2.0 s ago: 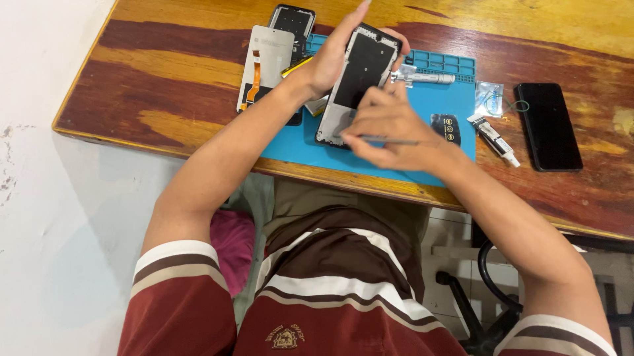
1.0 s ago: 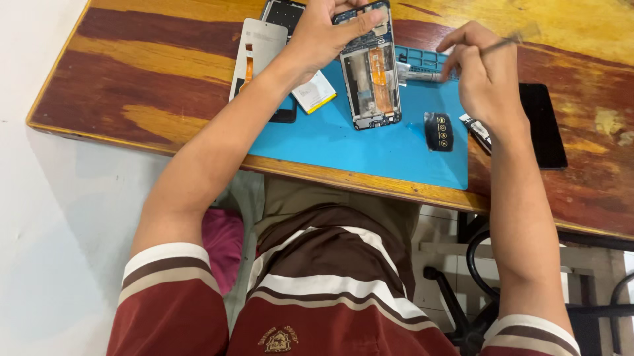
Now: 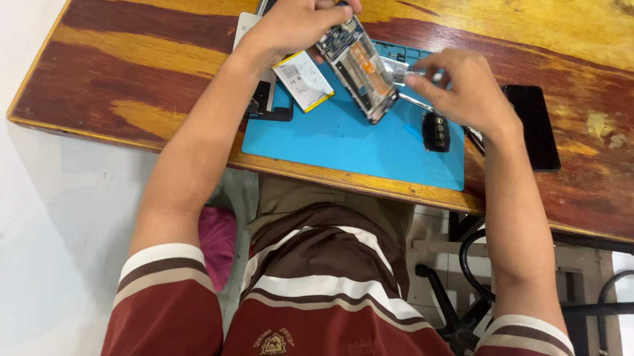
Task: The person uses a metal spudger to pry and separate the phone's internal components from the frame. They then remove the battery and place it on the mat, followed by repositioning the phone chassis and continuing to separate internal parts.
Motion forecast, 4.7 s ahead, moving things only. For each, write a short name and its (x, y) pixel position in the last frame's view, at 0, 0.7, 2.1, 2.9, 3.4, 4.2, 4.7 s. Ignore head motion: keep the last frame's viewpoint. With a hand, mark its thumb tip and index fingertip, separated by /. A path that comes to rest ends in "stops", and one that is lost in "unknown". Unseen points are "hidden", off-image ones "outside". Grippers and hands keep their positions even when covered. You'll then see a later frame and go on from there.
phone chassis with circuit board: (358, 65) (388, 44) (419, 23) (418, 23) (412, 27) (390, 31) (386, 36)
screen panel with orange flex cable: (245, 32) (255, 67) (355, 49) (380, 75) (380, 74) hidden hidden
left hand: (346, 11)/(355, 11) (277, 42)/(238, 25) outside outside/(380, 9) outside/(378, 2) outside outside
right hand: (410, 85)/(417, 70) (384, 90)/(419, 25) (448, 40)/(400, 46) (442, 38)/(405, 49) (421, 54)/(404, 48) (389, 74)/(400, 37) (376, 81)/(397, 34)

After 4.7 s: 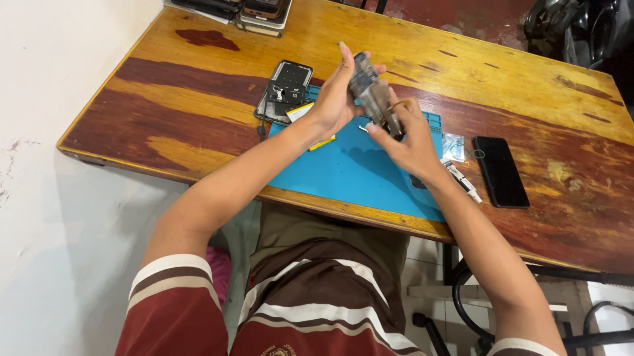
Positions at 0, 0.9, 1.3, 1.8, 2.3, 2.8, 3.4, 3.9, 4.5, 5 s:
phone chassis with circuit board: (376, 96) (379, 99) (387, 106) (385, 107) (386, 107) (392, 115) stops
left hand: (341, 52)/(369, 55) (363, 97)/(372, 54) (355, 95)/(369, 92) (358, 96)/(371, 81) (353, 97)/(365, 89) (359, 116)/(360, 113) (364, 108)/(365, 93) (367, 107)/(368, 97) stops
right hand: (369, 130)/(385, 95) (399, 144)/(381, 101) (405, 143)/(382, 109) (408, 143)/(385, 108) (408, 141)/(384, 109) (412, 142)/(388, 114) (415, 139)/(393, 107) stops

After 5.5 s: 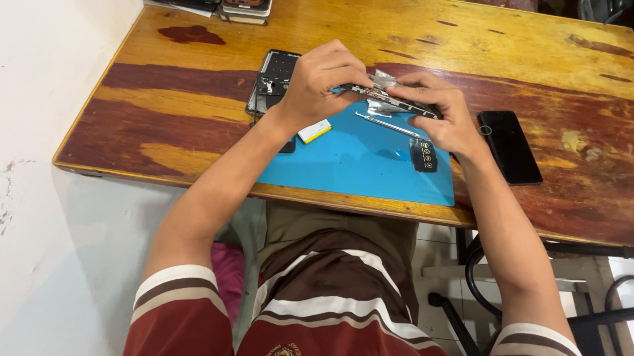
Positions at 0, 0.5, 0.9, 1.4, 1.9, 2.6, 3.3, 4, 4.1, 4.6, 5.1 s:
phone chassis with circuit board: (388, 96) (386, 86) (384, 95) (383, 95) (383, 92) (384, 90) (354, 59) (308, 28) (305, 32) (286, 26) (298, 28)
white battery with yellow edges: (314, 130) (314, 130) (314, 130) (314, 130) (314, 130) (314, 130) (314, 130) (314, 130) (314, 130) (314, 130) (313, 111)
left hand: (362, 88)/(365, 83) (367, 78)/(364, 59) (365, 87)/(367, 74) (359, 85)/(363, 75) (363, 85)/(365, 65) (363, 86)/(351, 82) (361, 58)/(358, 46) (288, 9)/outside (283, 11)/(304, 1) outside (292, 26)/outside
right hand: (413, 124)/(391, 90) (407, 114)/(430, 46) (410, 119)/(392, 84) (410, 118)/(391, 83) (407, 112)/(390, 88) (406, 110)/(388, 86) (378, 124)/(376, 108) (386, 121)/(385, 115) (389, 117)/(391, 111) (340, 152)/(345, 127) (318, 138)/(331, 83)

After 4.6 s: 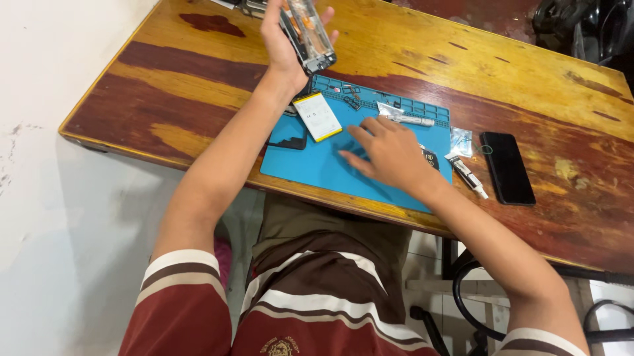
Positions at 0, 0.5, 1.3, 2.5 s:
phone chassis with circuit board: (306, 28) (317, 31) (351, 64) (354, 59)
white battery with yellow edges: (317, 117) (329, 111) (377, 76) (357, 107)
left hand: outside (312, 28)/(330, 0) (326, 33)/(372, 43) (329, 38)/(370, 47)
right hand: (345, 155)/(353, 132) (323, 140)/(342, 89) (367, 79)/(373, 73) (355, 97)/(346, 100)

